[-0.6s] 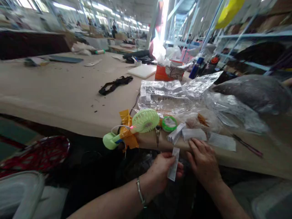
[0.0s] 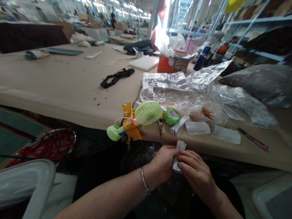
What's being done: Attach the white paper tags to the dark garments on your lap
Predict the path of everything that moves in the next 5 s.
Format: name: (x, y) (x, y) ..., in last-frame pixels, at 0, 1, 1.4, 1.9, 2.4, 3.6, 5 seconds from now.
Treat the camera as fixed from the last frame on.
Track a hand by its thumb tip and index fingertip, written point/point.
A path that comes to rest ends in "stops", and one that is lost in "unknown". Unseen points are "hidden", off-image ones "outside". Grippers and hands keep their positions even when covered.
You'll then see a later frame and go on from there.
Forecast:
white paper tag: (179, 153) (176, 162) (178, 159) (176, 161) (179, 170) (176, 184) (172, 190)
white paper tag: hidden (215, 143) (176, 166) hidden hidden hidden hidden
left hand: (187, 150)/(185, 153) (178, 153)/(180, 156) (186, 151)/(184, 156) (182, 152)/(182, 157) (183, 158)/(187, 165) (185, 175)/(187, 183) (184, 181)/(181, 192)
right hand: (184, 166)/(178, 167) (219, 149)/(216, 143) (185, 168)/(177, 167) (180, 170)/(172, 169) (186, 159)/(185, 159) (186, 173)/(182, 159) (176, 181)/(174, 178)

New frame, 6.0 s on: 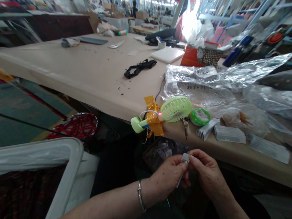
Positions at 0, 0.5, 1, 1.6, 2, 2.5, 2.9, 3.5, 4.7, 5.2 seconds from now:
white paper tag: (183, 166) (184, 146) (185, 144) (186, 142) hidden hidden hidden hidden hidden hidden
white paper tag: hidden hidden hidden hidden (209, 130) (208, 144) (202, 161) (206, 164) (204, 169) (201, 173)
left hand: (193, 163)/(190, 173) (182, 145)/(185, 150) (183, 141)/(186, 148) (182, 141)/(185, 148) (174, 148)/(178, 147) (199, 153)/(200, 160) (207, 152)/(210, 156) (211, 154)/(215, 159) (207, 157)/(210, 161) (204, 160)/(207, 167)
right hand: (189, 157)/(188, 160) (186, 145)/(186, 149) (189, 143)/(187, 145) (188, 143)/(186, 143) (206, 145)/(208, 136) (212, 156)/(207, 153) (220, 154)/(224, 141) (226, 160)/(222, 159) (226, 172)/(222, 163) (249, 160)/(252, 151)

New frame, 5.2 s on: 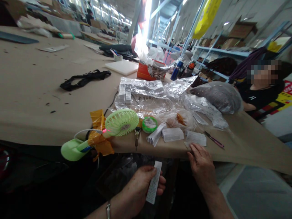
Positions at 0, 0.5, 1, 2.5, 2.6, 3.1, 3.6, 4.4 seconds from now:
white paper tag: (154, 182) (155, 185) (152, 185) (146, 206) (147, 207) (142, 191) (135, 186) (136, 158)
white paper tag: (188, 145) (164, 177) hidden hidden hidden hidden hidden hidden
left hand: (157, 167)/(161, 173) (164, 168)/(164, 175) (159, 173)/(156, 176) (161, 196)/(159, 205) (162, 195)/(160, 205) (156, 184)/(154, 189) (146, 172)/(146, 182) (133, 160)/(137, 164)
right hand: (188, 153)/(189, 145) (170, 182)/(164, 182) (158, 192)/(151, 193) (158, 198)/(152, 190) (158, 196)/(153, 190) (152, 181)/(149, 167) (146, 170)/(145, 166) (138, 158)/(140, 160)

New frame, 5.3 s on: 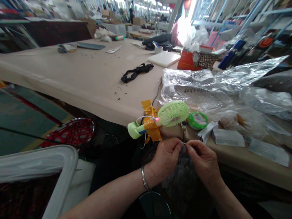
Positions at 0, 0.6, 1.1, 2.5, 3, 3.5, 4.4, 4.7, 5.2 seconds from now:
white paper tag: hidden (207, 135) (209, 144) (203, 171) (217, 173) (217, 184) (202, 187) (207, 188) (207, 181)
white paper tag: hidden hidden hidden hidden hidden hidden (254, 155) (267, 165) (202, 190)
left hand: (181, 144)/(183, 152) (175, 153)/(179, 151) (201, 159)/(203, 165) (206, 160)/(210, 165) (224, 172)/(216, 171) (224, 177)/(212, 177) (205, 173)/(205, 175) (210, 175)/(213, 179) (216, 179)/(212, 177)
right hand: (187, 146)/(186, 149) (207, 152)/(205, 144) (213, 157)/(208, 154) (226, 151)/(221, 149) (222, 194)/(212, 191) (233, 197)/(222, 188) (256, 165)/(254, 157) (269, 176)/(262, 172) (211, 194)/(204, 194)

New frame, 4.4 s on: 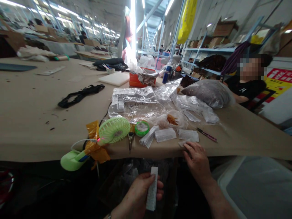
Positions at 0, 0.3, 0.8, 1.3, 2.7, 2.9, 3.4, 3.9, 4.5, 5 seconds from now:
white paper tag: (152, 189) (154, 188) (149, 182) (147, 185) (145, 218) outside (140, 207) (131, 172) (130, 162) (130, 160)
white paper tag: (182, 144) (185, 148) (148, 193) hidden hidden hidden hidden hidden hidden hidden
left hand: (156, 174)/(156, 176) (158, 174)/(160, 176) (156, 176)/(154, 175) (154, 172)/(153, 177) (155, 202)/(157, 212) (155, 207)/(156, 218) (147, 192)/(148, 206) (133, 176)/(136, 179) (127, 160)/(132, 164) (127, 159)/(132, 163)
right hand: (184, 151)/(183, 145) (187, 156)/(184, 154) (155, 192)/(149, 195) (155, 195)/(148, 193) (155, 201)/(150, 188) (156, 206)/(149, 194) (148, 187)/(150, 188) (134, 170)/(136, 173) (132, 160)/(133, 162) (132, 159)/(133, 160)

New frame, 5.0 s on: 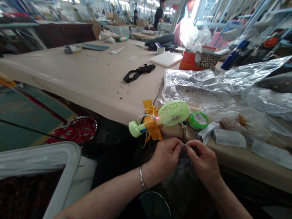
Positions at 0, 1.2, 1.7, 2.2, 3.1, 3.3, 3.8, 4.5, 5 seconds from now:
white paper tag: hidden hidden hidden hidden (209, 138) (211, 142) (203, 169) stops
white paper tag: hidden hidden hidden hidden hidden hidden hidden (219, 157) (198, 175)
left hand: (181, 145)/(184, 151) (173, 156)/(174, 154) unknown
right hand: (185, 147)/(185, 149) (199, 129)/(199, 121) unknown

